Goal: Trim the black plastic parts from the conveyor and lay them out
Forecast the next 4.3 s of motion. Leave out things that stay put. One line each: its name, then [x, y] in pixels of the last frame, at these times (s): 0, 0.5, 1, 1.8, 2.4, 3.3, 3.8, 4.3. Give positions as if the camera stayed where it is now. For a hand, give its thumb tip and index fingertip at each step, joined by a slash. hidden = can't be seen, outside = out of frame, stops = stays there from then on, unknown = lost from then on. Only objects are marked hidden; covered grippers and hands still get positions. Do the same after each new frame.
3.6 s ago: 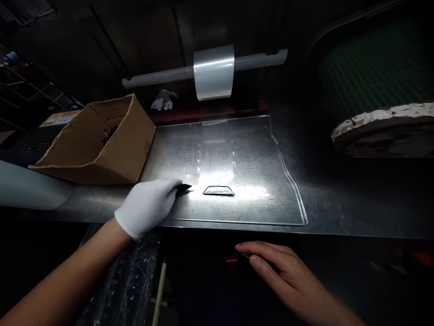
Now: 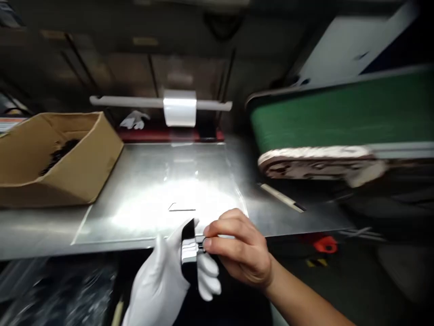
black trapezoid plastic part: [189, 246] [184, 262] [184, 259] [179, 261] [178, 270] [185, 273] [182, 280] [181, 286]
small black plastic sprue: [202, 246] [194, 256] [196, 256] [192, 255] [191, 262] [195, 268] [198, 272] [198, 270]
left hand: [179, 233]/[208, 230] [172, 252]/[196, 233] [169, 251]/[195, 234] [167, 252]/[193, 235] [162, 257]/[191, 241] unknown
right hand: [217, 250]/[205, 251] [202, 255]/[196, 257] [203, 258]/[196, 251] [196, 255]/[190, 250] [193, 256]/[187, 263] [205, 279]/[211, 289] [201, 267]/[202, 278] [201, 264]/[200, 277]

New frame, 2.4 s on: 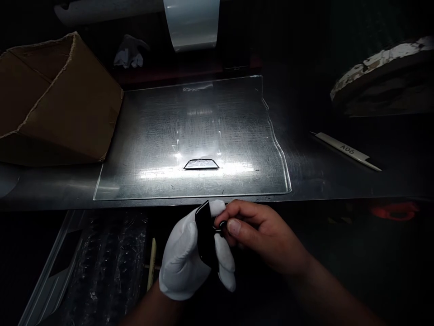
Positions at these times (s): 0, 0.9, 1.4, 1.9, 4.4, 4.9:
black trapezoid plastic part: [205, 235] [216, 241] [212, 247] [210, 247] hidden hidden
slim utility knife: [347, 150] [347, 150] [347, 150] [347, 150] hidden [336, 146]
small black plastic sprue: [221, 226] [228, 235] [234, 241] [233, 238] hidden hidden
right hand: [224, 221]/[216, 226] [249, 257]/[252, 262] [240, 239]/[238, 246] [238, 233]/[235, 244] [41, 167]/outside [357, 152]/[348, 139]

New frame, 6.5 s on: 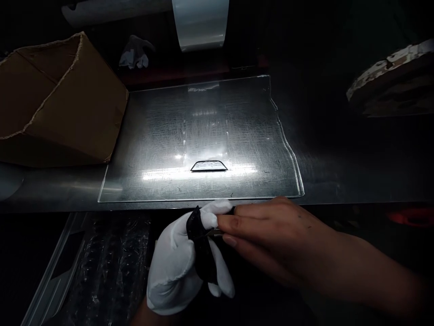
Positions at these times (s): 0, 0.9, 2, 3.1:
black trapezoid plastic part: [201, 245] [210, 252] [196, 244] [209, 258]
slim utility knife: [217, 233] [225, 246] [247, 221] [218, 229]
left hand: [195, 238]/[219, 205] [199, 241]/[230, 224] [183, 234]/[209, 220] [212, 260]/[224, 248]
right hand: [231, 241]/[215, 241] [241, 252]/[219, 245] [259, 230]/[232, 210] [235, 237]/[213, 217]

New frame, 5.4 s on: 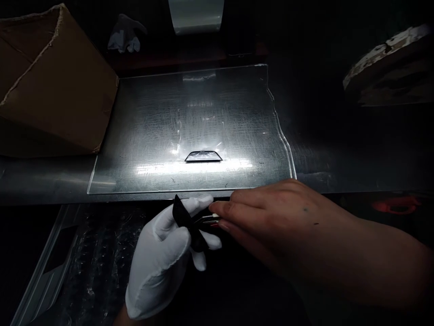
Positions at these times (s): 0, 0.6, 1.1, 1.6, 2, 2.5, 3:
black trapezoid plastic part: [189, 224] [185, 218] [187, 215] [183, 210] [183, 210] [181, 218] [204, 229]
slim utility knife: [213, 218] [214, 224] [214, 222] [215, 224] [215, 222] [218, 227] [300, 144]
left hand: [193, 219]/[205, 200] [184, 212]/[199, 197] [188, 208]/[202, 205] [183, 204]/[188, 195] [183, 204]/[191, 194] [188, 212]/[186, 198] [196, 228]/[207, 211]
right hand: [232, 221]/[227, 226] [237, 226]/[239, 237] [236, 223]/[228, 228] [247, 226]/[233, 234] [242, 223]/[229, 229] [227, 236]/[230, 246] [308, 146]/[299, 138]

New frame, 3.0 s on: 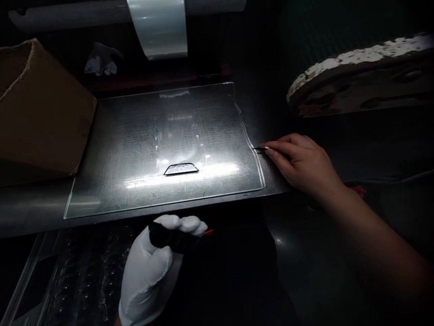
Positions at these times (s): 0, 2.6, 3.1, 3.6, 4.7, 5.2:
black trapezoid plastic part: [174, 239] [226, 234] [148, 215] [179, 159] [179, 153] [179, 153]
slim utility knife: [267, 149] [290, 148] [290, 148] [290, 148] [283, 145] [176, 152]
left hand: [167, 240]/[177, 222] [218, 237]/[214, 215] [138, 227]/[131, 199] [170, 211]/[171, 187] [155, 177]/[158, 183] [159, 163]/[162, 154]
right hand: [271, 152]/[264, 145] [324, 197]/[317, 198] [201, 226]/[186, 216] [187, 162]/[189, 166] [288, 149]/[286, 144] [191, 152]/[182, 152]

